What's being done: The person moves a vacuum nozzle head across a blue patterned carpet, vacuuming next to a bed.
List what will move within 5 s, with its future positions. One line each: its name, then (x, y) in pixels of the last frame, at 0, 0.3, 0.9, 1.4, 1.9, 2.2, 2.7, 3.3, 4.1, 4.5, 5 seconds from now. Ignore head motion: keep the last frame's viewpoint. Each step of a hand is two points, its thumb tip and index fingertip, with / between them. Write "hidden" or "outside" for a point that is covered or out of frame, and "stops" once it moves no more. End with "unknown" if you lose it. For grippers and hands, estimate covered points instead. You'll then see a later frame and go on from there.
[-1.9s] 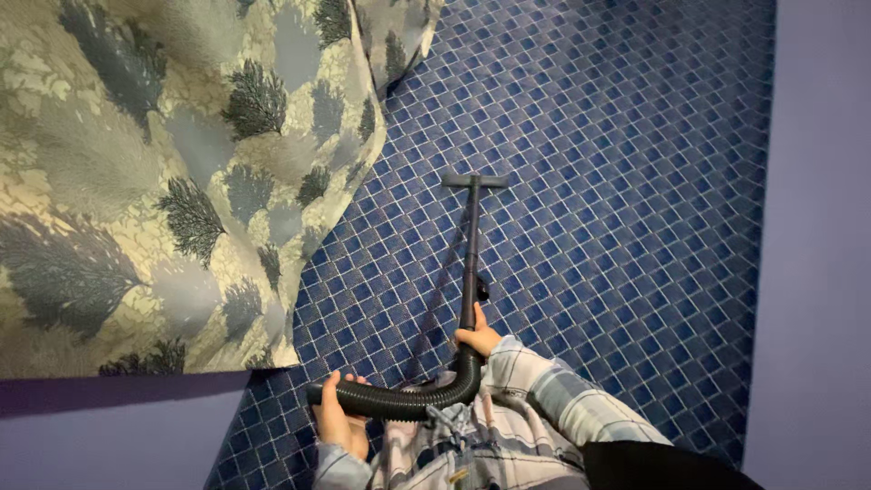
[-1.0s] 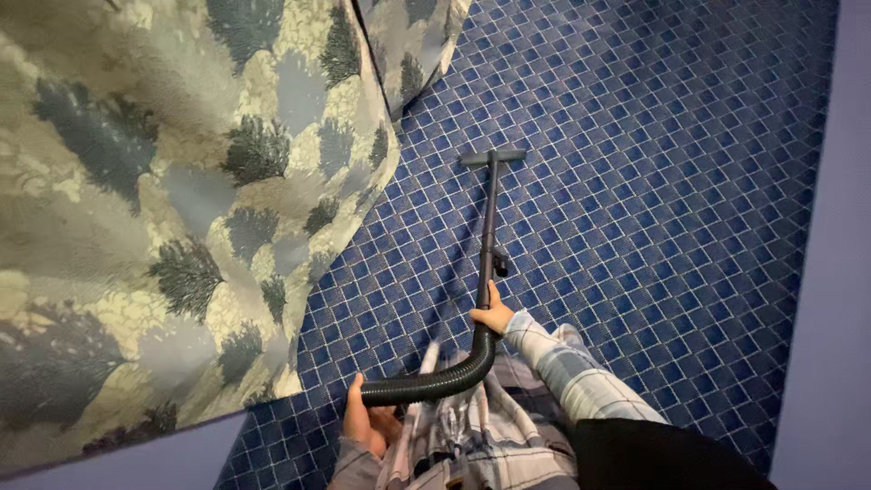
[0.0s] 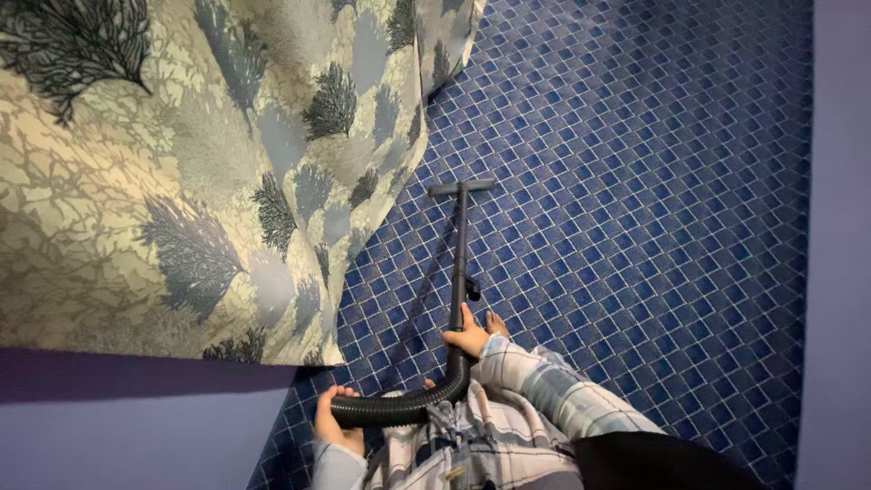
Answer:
black vacuum wand with nozzle and hose: (459, 283) (466, 270) (484, 245) (489, 249) (479, 274) (493, 279) (506, 260) (530, 260) (550, 349) (606, 376) (613, 342)
left hand: (331, 389)/(334, 392) (345, 378)/(350, 381) (376, 371)/(386, 383) (377, 376)/(387, 385) (363, 360)/(377, 365) (374, 348)/(380, 356) (399, 348)/(401, 353) (420, 370)/(420, 376) (441, 417)/(429, 408) (505, 422)/(493, 408) (510, 383)/(492, 372)
right hand: (444, 337)/(466, 304) (446, 326)/(472, 287) (469, 306)/(497, 270) (476, 305)/(504, 273) (471, 325)/(486, 294) (484, 332)/(495, 301) (491, 311)/(503, 280) (513, 311)/(524, 281) (539, 386)/(544, 351) (594, 417)/(596, 387) (589, 380)/(597, 352)

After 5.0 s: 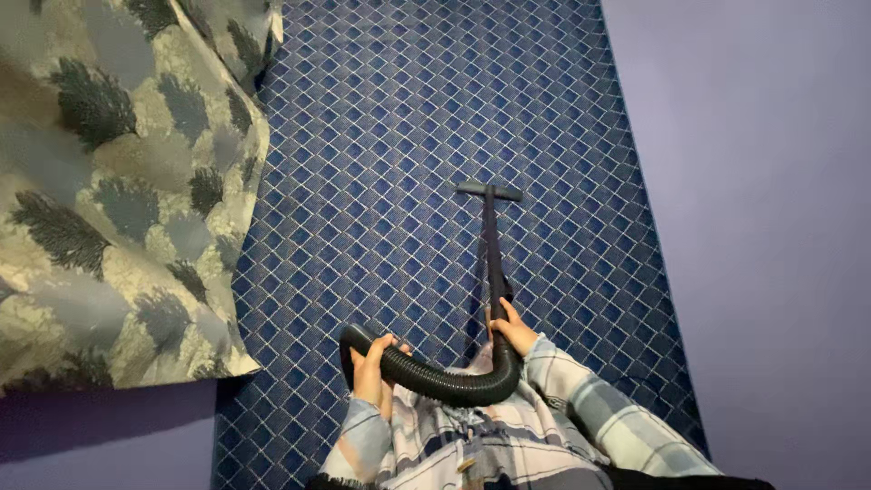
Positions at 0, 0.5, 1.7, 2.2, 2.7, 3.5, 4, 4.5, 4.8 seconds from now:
black vacuum wand with nozzle and hose: (495, 279) (499, 252) (541, 314) (579, 297) (581, 274) (620, 299) (667, 320) (665, 283) (657, 270)
left hand: (386, 339)/(373, 334) (393, 323)/(370, 320) (449, 361)/(432, 344) (501, 339)/(477, 323) (506, 331)/(474, 317) (552, 345)/(520, 328) (621, 346)/(597, 329) (602, 319)/(569, 307) (595, 320)/(555, 304)
right hand: (491, 323)/(500, 296) (487, 304)/(499, 276) (540, 359)/(542, 332) (561, 340)/(571, 309) (561, 320)/(571, 288) (608, 342)/(612, 315) (659, 370)/(660, 343) (642, 328)/(649, 303) (632, 317)/(641, 289)

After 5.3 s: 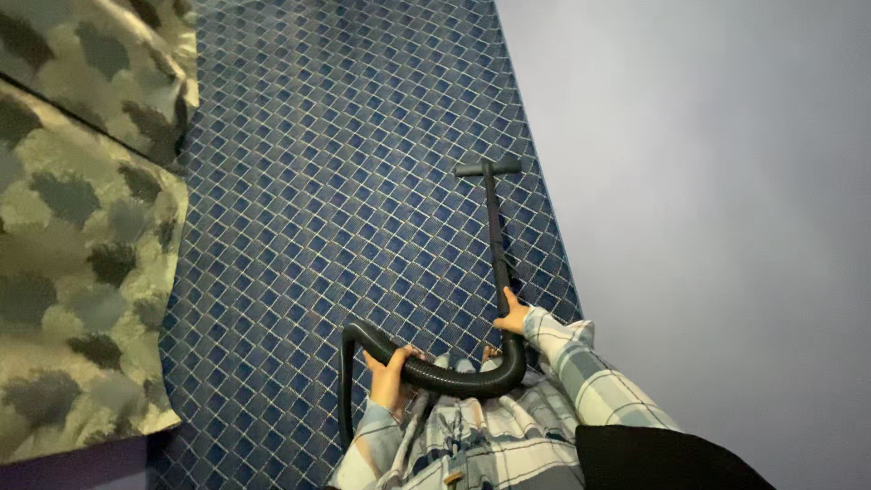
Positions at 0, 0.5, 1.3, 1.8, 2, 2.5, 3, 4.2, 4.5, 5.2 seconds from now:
black vacuum wand with nozzle and hose: (499, 265) (450, 314) (414, 332) (410, 293) (409, 283) (393, 288) (348, 380) (350, 367) (356, 327) (325, 380)
left hand: (408, 350)/(373, 339) (343, 391)/(331, 381) (302, 444)/(275, 428) (308, 401)/(268, 401) (318, 394)/(276, 391) (280, 415)/(236, 420) outside outside outside outside
right hand: (492, 325)/(510, 283) (452, 365)/(467, 321) (429, 380)/(432, 341) (421, 348)/(435, 306) (417, 335)/(433, 297) (397, 334)/(417, 291) (361, 416)/(382, 371) (359, 403)/(382, 359) (372, 370)/(393, 329) (337, 415)/(358, 365)

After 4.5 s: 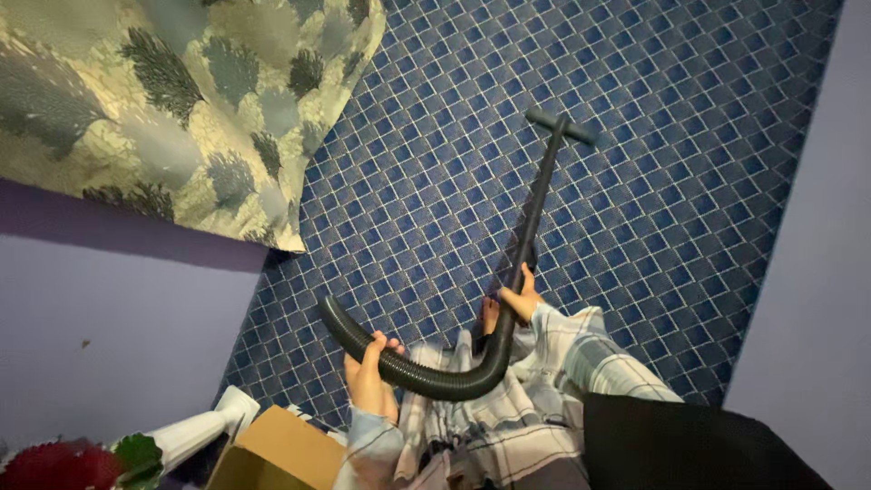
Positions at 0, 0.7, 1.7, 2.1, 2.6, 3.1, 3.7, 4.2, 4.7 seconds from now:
black vacuum wand with nozzle and hose: (525, 245) (484, 280) (441, 304) (454, 247) (446, 226) (401, 276) (377, 305) (401, 239) (432, 201)
left hand: (379, 337)/(375, 335) (288, 379)/(305, 373) (231, 441)/(246, 437) (261, 373)/(276, 370) (256, 353)/(268, 351) (177, 442)/(197, 435) (165, 447)/(190, 438) (261, 300)/(272, 310) (327, 254)/(339, 263)
right hand: (502, 293)/(532, 266) (461, 317)/(489, 282) (431, 342)/(457, 302) (437, 298)/(463, 259) (432, 279)/(460, 243) (389, 315)/(419, 277) (376, 342)/(415, 306) (390, 288)/(425, 252) (419, 249)/(452, 217)

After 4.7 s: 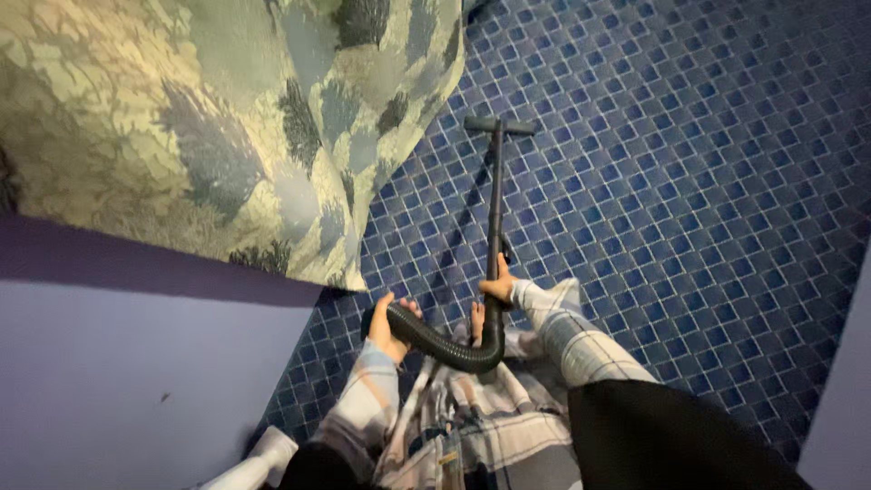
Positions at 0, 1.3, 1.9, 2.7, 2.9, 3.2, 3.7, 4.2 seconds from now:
black vacuum wand with nozzle and hose: (495, 238) (539, 290) (529, 249) (571, 323) (588, 346) (591, 334) (604, 284) (608, 267)
left hand: (391, 294)/(402, 303) (471, 335)/(480, 347) (453, 292)/(459, 302) (484, 365)/(492, 376) (510, 374)/(515, 385) (520, 356)/(522, 367) (523, 310)/(523, 320) (500, 305)/(500, 315)
right hand: (477, 285)/(505, 250) (532, 338)/(542, 302) (518, 294)/(533, 264) (557, 365)/(570, 329) (574, 383)/(580, 351) (576, 369)/(583, 340) (582, 321)/(587, 294) (577, 304)/(586, 275)

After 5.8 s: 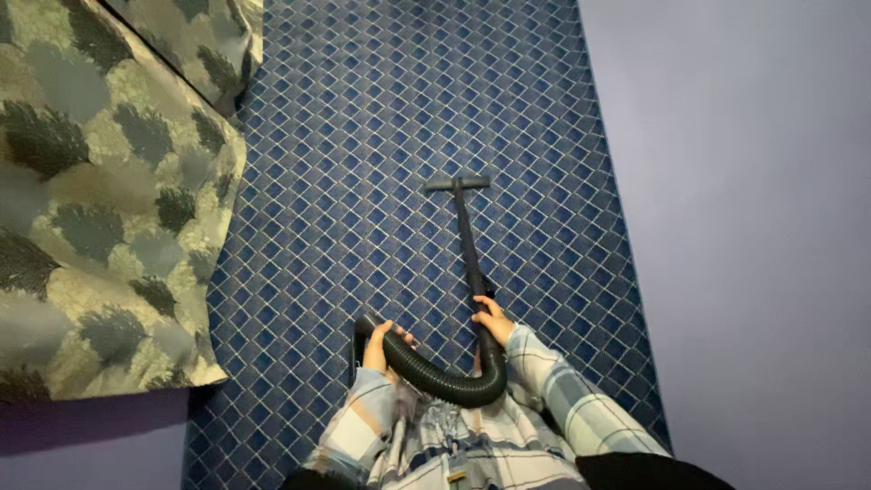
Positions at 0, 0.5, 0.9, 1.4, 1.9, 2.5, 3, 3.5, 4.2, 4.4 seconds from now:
black vacuum wand with nozzle and hose: (475, 279) (470, 277) (491, 305) (540, 324) (554, 294) (551, 280) (526, 291) (472, 335) (448, 336) (446, 322)
left hand: (388, 321)/(395, 329) (366, 325)/(334, 330) (397, 337)/(375, 322) (458, 343)/(436, 322) (456, 317)/(430, 302) (448, 328)/(419, 314) (399, 357)/(362, 347) (332, 417)/(297, 403) (327, 434)/(290, 426) (328, 424)/(290, 417)
right hand: (470, 314)/(470, 293) (468, 315)/(469, 293) (497, 349)/(495, 326) (549, 369)/(556, 343) (548, 329)/(556, 305) (543, 319)/(553, 293) (508, 336)/(525, 298) (461, 379)/(474, 341) (444, 371)/(454, 333) (444, 362)/(453, 327)

